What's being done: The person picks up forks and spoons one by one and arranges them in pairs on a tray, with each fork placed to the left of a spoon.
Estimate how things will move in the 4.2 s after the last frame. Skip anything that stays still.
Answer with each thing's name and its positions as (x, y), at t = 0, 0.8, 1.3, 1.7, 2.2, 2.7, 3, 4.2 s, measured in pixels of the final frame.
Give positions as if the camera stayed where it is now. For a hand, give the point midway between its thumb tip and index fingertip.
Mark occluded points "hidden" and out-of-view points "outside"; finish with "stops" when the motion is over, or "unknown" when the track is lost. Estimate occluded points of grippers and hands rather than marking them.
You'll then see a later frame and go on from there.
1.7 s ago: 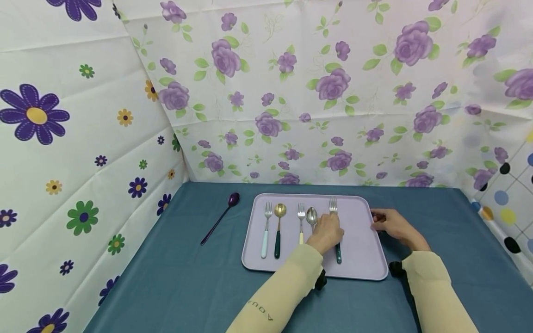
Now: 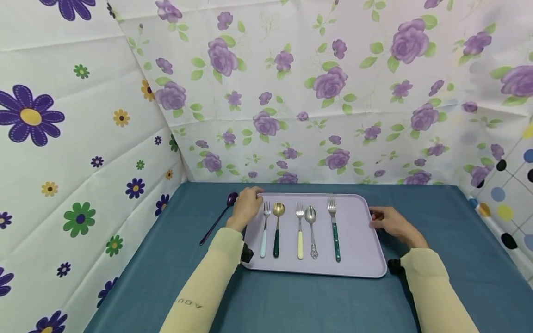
long purple spoon: (219, 218) (219, 218) (219, 218) (219, 217) (219, 217) (219, 217) (220, 218) (234, 209)
left hand: (259, 193) (241, 198) (230, 203) (226, 206) (224, 209) (226, 208) (226, 208) (244, 199)

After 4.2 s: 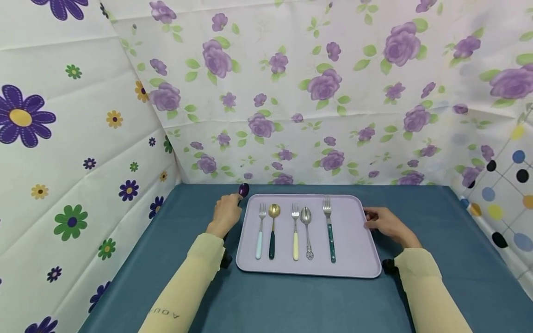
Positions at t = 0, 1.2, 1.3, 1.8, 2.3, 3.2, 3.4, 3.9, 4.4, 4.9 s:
long purple spoon: (229, 210) (272, 208) (273, 208) (285, 210) (298, 213) (312, 216) (315, 217) (323, 219) (332, 221) (336, 224)
left hand: (240, 201) (280, 198) (281, 198) (289, 199) (300, 202) (313, 205) (316, 207) (323, 211) (328, 214) (331, 216)

